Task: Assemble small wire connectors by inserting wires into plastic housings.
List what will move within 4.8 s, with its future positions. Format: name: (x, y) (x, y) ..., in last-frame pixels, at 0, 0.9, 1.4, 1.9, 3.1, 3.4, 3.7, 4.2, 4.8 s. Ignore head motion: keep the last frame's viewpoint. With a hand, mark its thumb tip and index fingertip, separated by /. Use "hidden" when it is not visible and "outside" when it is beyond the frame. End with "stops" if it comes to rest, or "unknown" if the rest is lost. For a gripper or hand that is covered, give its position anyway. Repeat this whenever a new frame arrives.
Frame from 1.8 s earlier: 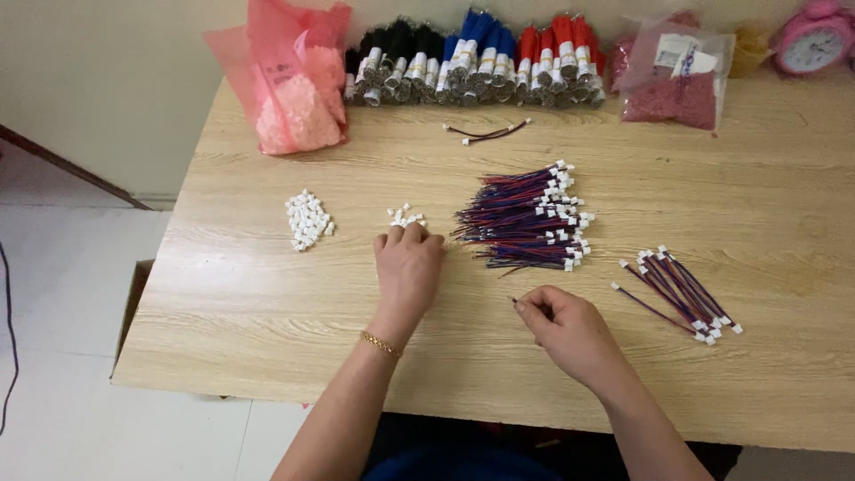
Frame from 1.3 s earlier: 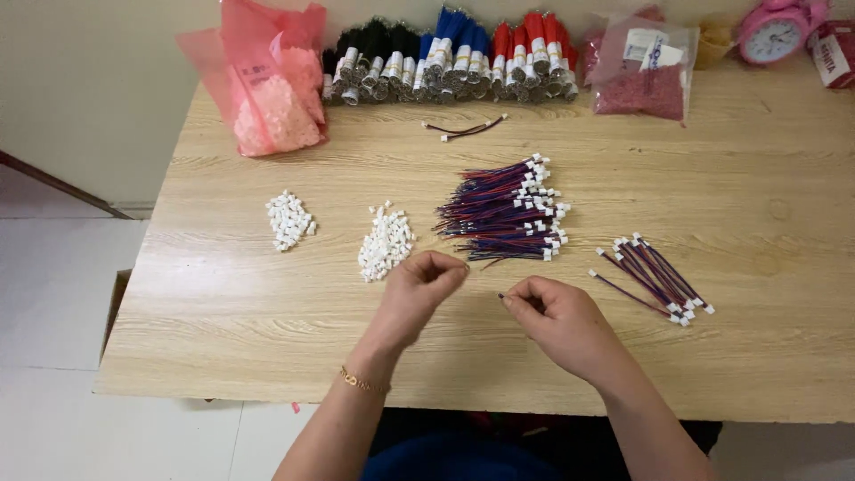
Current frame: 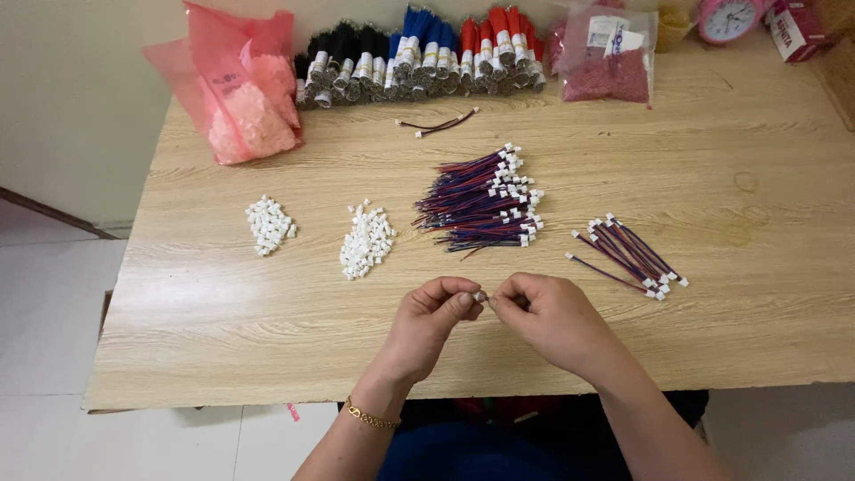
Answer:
red and blue wire with white plug: hidden hidden hidden hidden hidden (495, 242) (495, 241) (496, 271) (507, 292)
left hand: (470, 296)/(476, 287) (472, 291)/(478, 284) (474, 294)/(480, 287) (473, 295)/(481, 289) (474, 253)/(472, 231) (477, 248)/(479, 230) (461, 248)/(464, 232) (495, 277)/(506, 254) (489, 303)/(502, 304)
right hand: (496, 304)/(498, 312) (496, 299)/(499, 304) (498, 299)/(497, 303) (496, 300)/(494, 306) (520, 245)/(522, 232) (514, 247)/(519, 237) (525, 248)/(526, 236) (510, 276)/(505, 260) (526, 289)/(523, 276)

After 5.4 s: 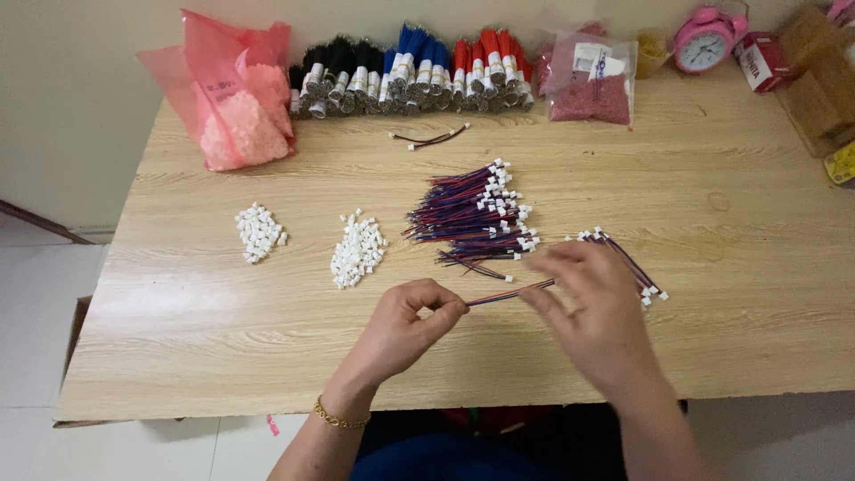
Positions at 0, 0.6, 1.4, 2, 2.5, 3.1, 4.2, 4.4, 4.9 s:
red and blue wire with white plug: (508, 294) (476, 317) (481, 304) (478, 303) (474, 298) (470, 304) stops
left hand: (460, 308)/(463, 310) (470, 321)/(472, 317) (472, 303)/(473, 303) (468, 305)/(471, 298) (453, 293)/(457, 284) (454, 296)/(463, 301) (454, 297)/(459, 303) stops
right hand: (525, 289)/(531, 260) (483, 321)/(480, 315) (488, 310)/(487, 311) (484, 311)/(478, 309) stops

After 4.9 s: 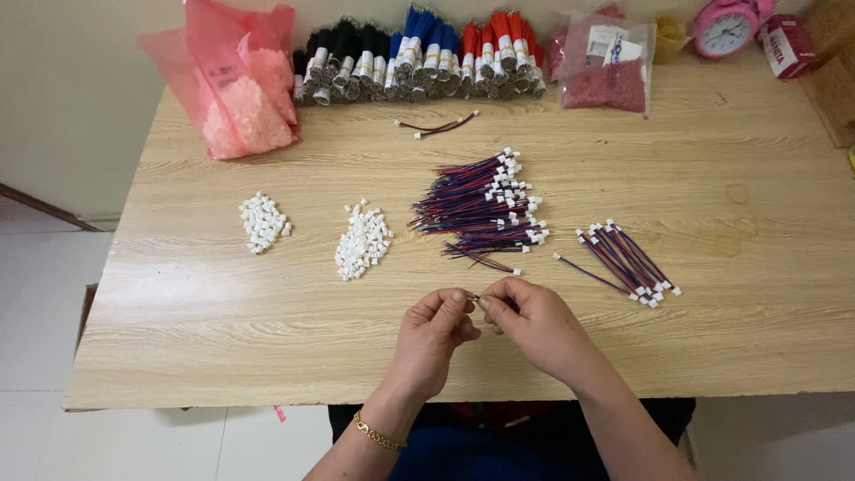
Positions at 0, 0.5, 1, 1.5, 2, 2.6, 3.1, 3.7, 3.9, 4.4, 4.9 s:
red and blue wire with white plug: (476, 299) (475, 301) (475, 295) (475, 299) (472, 306) (466, 302) (485, 291) (483, 290) (480, 303) (485, 327) (491, 329)
small white plastic housing: hidden hidden hidden hidden hidden hidden hidden hidden (447, 294) (471, 318) (480, 322)
left hand: (460, 293)/(469, 300) (466, 301)/(466, 308) (464, 299)/(469, 307) (458, 298)/(470, 302) (463, 305)/(464, 311) (456, 302)/(457, 298) (351, 207)/(342, 198) (371, 225)/(365, 220) (449, 299)/(444, 289) (467, 321)/(474, 308) (473, 321)/(481, 314)
right hand: (486, 301)/(481, 304) (480, 303)/(481, 316) (484, 300)/(483, 310) (482, 305)/(482, 310) (478, 312)/(479, 321) (475, 305)/(475, 317) (490, 297)/(492, 306) (490, 294)/(488, 299) (488, 306)/(488, 313) (495, 333)/(496, 340) (497, 332)/(501, 343)

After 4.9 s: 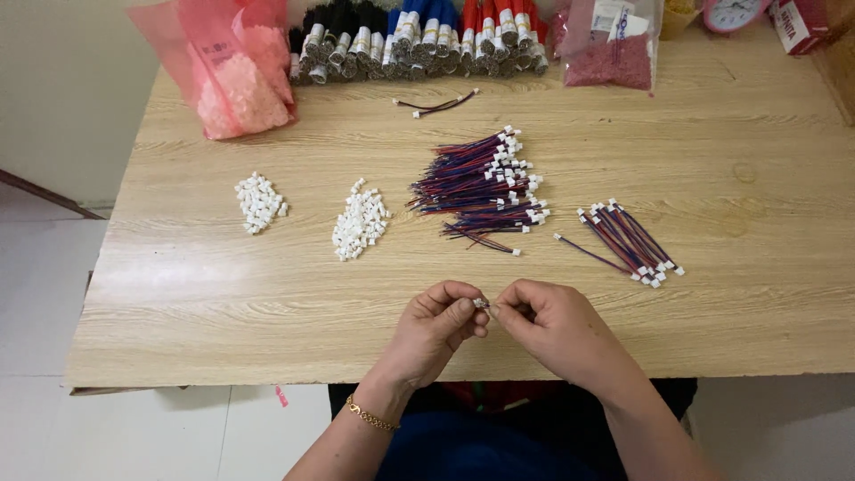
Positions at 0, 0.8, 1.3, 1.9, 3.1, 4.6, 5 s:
red and blue wire with white plug: (489, 307) (490, 307) (490, 308) (578, 255) hidden hidden hidden
small white plastic housing: (478, 302) (483, 303) (486, 307) (561, 250) hidden hidden hidden
red and blue wire with white plug: (486, 242) (486, 242) (486, 242) (491, 247) (505, 282) (487, 293) (487, 281)
left hand: (471, 301)/(479, 294) (474, 308)/(480, 295) (480, 308)/(484, 299) (486, 256)/(490, 245) (496, 292)/(509, 286) (477, 294)/(479, 294) (477, 283)/(479, 279)
right hand: (495, 309)/(498, 321) (495, 312)/(502, 327) (497, 308)/(498, 319) (570, 254)/(577, 252) (511, 285)/(510, 262) (496, 297)/(493, 294) (502, 286)/(495, 288)

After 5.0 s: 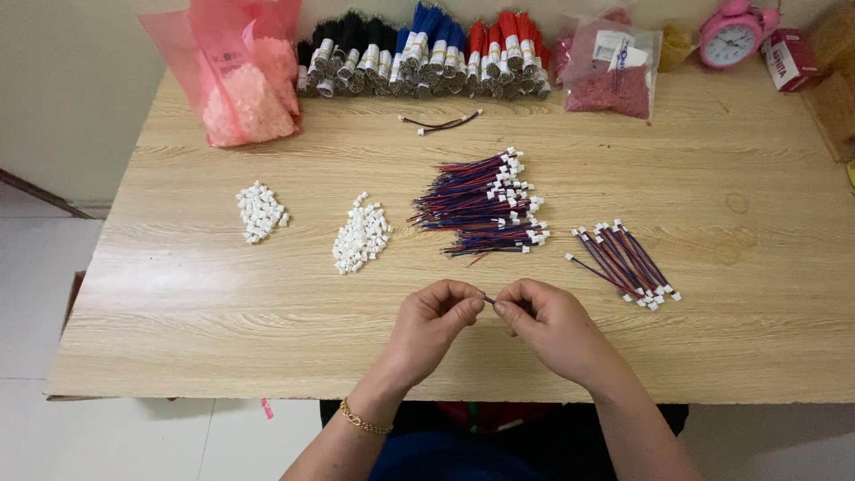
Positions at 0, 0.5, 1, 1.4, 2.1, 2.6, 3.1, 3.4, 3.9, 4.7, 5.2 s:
red and blue wire with white plug: (489, 301) (491, 300) (489, 294) (483, 298) (483, 299) (478, 304) (473, 288) (476, 288) (485, 296) (488, 315) (486, 317)
small white plastic housing: hidden hidden hidden hidden hidden hidden hidden hidden (431, 263) (474, 312) (474, 314)
left hand: (479, 303)/(480, 298) (485, 302)/(485, 296) (470, 290)/(478, 294) (470, 296)/(476, 293) (466, 293)/(474, 294) (466, 296)/(469, 304) (454, 275)/(457, 269) (391, 227)/(387, 228) (431, 263)/(434, 256) (468, 315)/(471, 302) (468, 320)/(469, 308)
right hand: (504, 307)/(497, 308) (500, 306)/(498, 307) (502, 297)/(498, 301) (488, 307)/(484, 299) (493, 304)/(489, 304) (487, 311)/(483, 315) (485, 295)/(484, 299) (483, 295)/(485, 303) (496, 304)/(492, 309) (495, 321)/(498, 329) (492, 320)/(498, 327)

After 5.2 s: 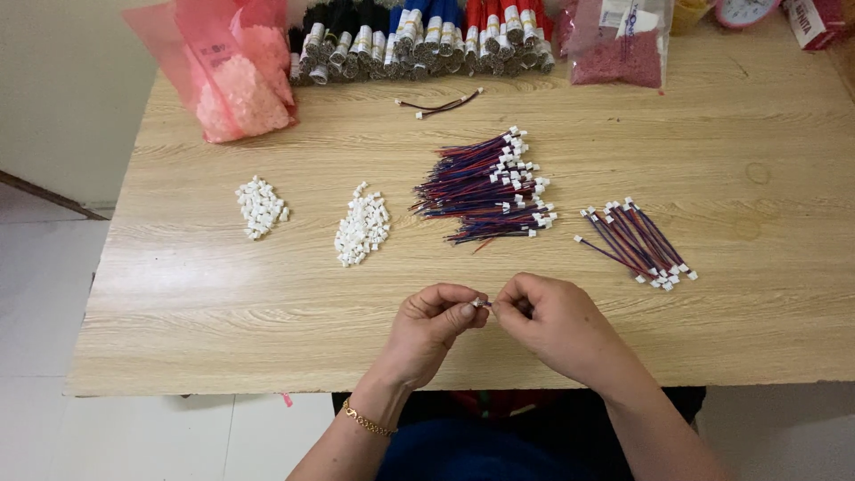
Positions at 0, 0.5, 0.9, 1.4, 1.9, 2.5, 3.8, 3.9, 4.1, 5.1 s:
red and blue wire with white plug: (489, 306) (492, 302) (493, 304) (496, 301) (487, 295) (506, 277) hidden hidden hidden hidden
small white plastic housing: (478, 302) (480, 298) (482, 302) (486, 300) (480, 295) (498, 275) hidden hidden hidden hidden
red and blue wire with white plug: hidden hidden hidden hidden hidden hidden (514, 234) (518, 238) (526, 250) (481, 270)
left hand: (472, 308)/(473, 296) (476, 301)/(479, 289) (478, 303)/(480, 291) (484, 303)/(486, 292) (476, 294)/(480, 284) (492, 282)/(496, 270) (520, 247)/(513, 205) (527, 247)/(529, 215) (522, 254)/(530, 247) (458, 264)/(470, 263)
right hand: (496, 309)/(502, 315) (498, 307)/(502, 312) (500, 310)/(503, 312) (499, 306)/(503, 310) (493, 297)/(494, 304) (514, 281)/(512, 284) (533, 234)/(528, 218) (530, 240)/(523, 223) (538, 250)/(533, 235) (497, 276)/(493, 283)

